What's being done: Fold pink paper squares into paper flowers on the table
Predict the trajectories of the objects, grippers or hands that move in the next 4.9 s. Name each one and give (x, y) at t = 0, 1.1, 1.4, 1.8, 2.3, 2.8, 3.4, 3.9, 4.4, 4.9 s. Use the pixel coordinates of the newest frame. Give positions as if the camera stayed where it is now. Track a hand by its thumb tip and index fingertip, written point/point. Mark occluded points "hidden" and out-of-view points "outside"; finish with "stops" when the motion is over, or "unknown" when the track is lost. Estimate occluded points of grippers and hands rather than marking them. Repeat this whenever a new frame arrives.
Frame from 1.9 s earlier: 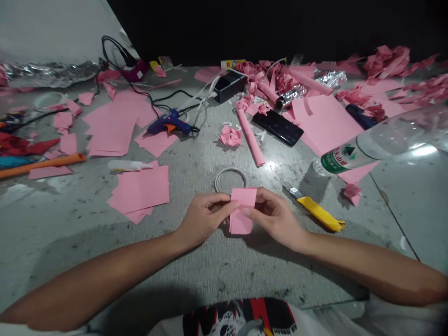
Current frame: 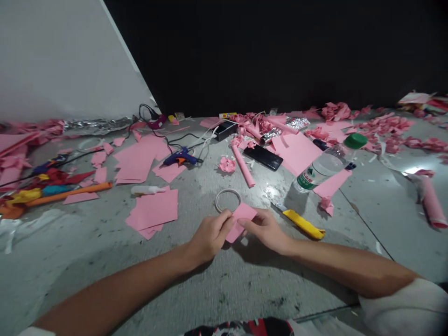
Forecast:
small folded pink paper square: (240, 221) (239, 221) (238, 220) (237, 219) (237, 232) (237, 236) (237, 234) stops
left hand: (234, 219)/(230, 229) (233, 218)/(231, 229) (231, 218)/(230, 227) (229, 216)/(229, 224) (235, 223)/(230, 236) (236, 227)/(231, 238) (236, 225)/(231, 238) (235, 223)/(229, 239) (234, 226)/(229, 239) (233, 222)/(230, 235)
right hand: (238, 222)/(238, 226) (239, 219)/(240, 229) (240, 218)/(238, 227) (244, 212)/(241, 229) (244, 217)/(248, 235) (241, 219)/(254, 233) (241, 218)/(248, 234) (239, 219)/(248, 234) (239, 219)/(245, 233) (243, 213)/(251, 231)

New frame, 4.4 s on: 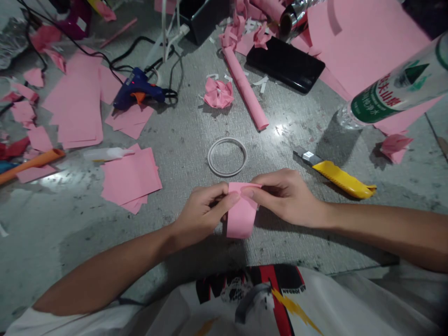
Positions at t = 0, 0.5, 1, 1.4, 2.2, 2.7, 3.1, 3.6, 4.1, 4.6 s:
small folded pink paper square: (242, 209) (240, 207) (241, 205) (239, 222) (242, 204) (239, 206) (240, 204) (239, 207) (237, 205) (238, 203)
left hand: (237, 196)/(231, 211) (234, 193)/(233, 205) (233, 194)/(231, 206) (246, 203)/(247, 205) (248, 248)/(238, 229) (235, 193)/(236, 205) (235, 191)/(234, 204) (235, 191)/(237, 202) (233, 188)/(239, 194) (234, 188)/(237, 197)
right hand: (243, 193)/(254, 207) (249, 185)/(263, 206) (244, 200)/(270, 212) (242, 213)/(266, 222) (246, 196)/(261, 208) (240, 204)/(261, 212) (242, 201)/(267, 211) (247, 189)/(263, 209) (248, 185)/(251, 201) (246, 187)/(248, 198)

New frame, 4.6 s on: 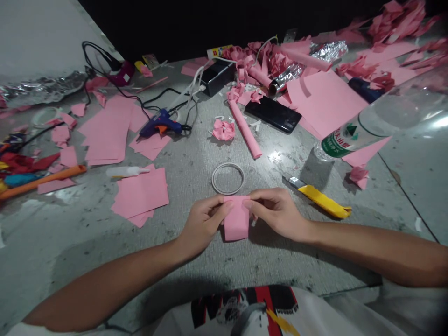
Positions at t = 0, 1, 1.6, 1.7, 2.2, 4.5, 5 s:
small folded pink paper square: (237, 217) (234, 232) (225, 218) (235, 206) (238, 202) (223, 199) (225, 200)
left hand: (234, 203)/(236, 213) (238, 212)/(239, 219) (228, 242)/(236, 244) (241, 246)/(243, 248) (214, 189)/(216, 200) (212, 193)/(208, 212) (213, 195)/(207, 215)
right hand: (244, 203)/(245, 213) (238, 219)/(253, 233) (243, 204)/(241, 220) (241, 203)/(248, 217) (242, 200)/(248, 212) unknown

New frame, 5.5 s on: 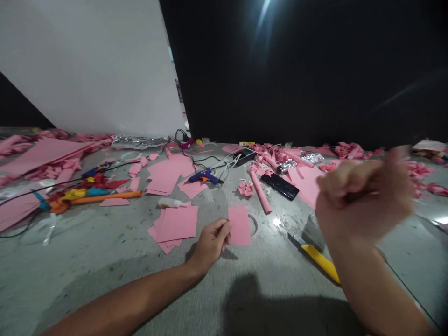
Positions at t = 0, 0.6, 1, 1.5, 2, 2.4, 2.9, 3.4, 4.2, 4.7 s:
small folded pink paper square: (239, 226) (248, 237) (247, 234) (246, 233) (246, 234) (246, 234) (245, 237) (244, 235) (248, 226) (248, 227)
left hand: (232, 222)/(228, 239) (241, 233)/(235, 250) (243, 235)/(235, 250) (243, 235)/(236, 249) (244, 236)/(234, 252) (241, 233)/(238, 244) (245, 239)/(245, 244) (235, 226)/(233, 233) (239, 248)/(251, 235) (241, 248)/(249, 239)
right hand: (380, 151)/(344, 183) (250, 235)/(249, 245) (249, 233)/(251, 245) (250, 233)/(251, 247) (250, 232)/(251, 245) (249, 233)/(248, 238) (247, 238)/(246, 227) (250, 232)/(247, 232) (252, 231)/(250, 231) (253, 243)/(248, 221)

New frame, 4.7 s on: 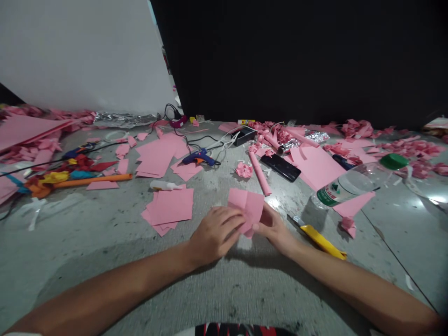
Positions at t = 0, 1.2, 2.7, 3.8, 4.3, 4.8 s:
left hand: (237, 230)/(246, 221) (240, 236)/(248, 230) (241, 233)/(245, 229) (239, 220)/(237, 217) (237, 218)/(236, 228) (240, 219)/(237, 229)
right hand: (250, 226)/(245, 203) (243, 250)/(237, 217) (243, 243)/(241, 219) (245, 225)/(242, 219) (243, 228)/(240, 223) (244, 222)/(243, 224)

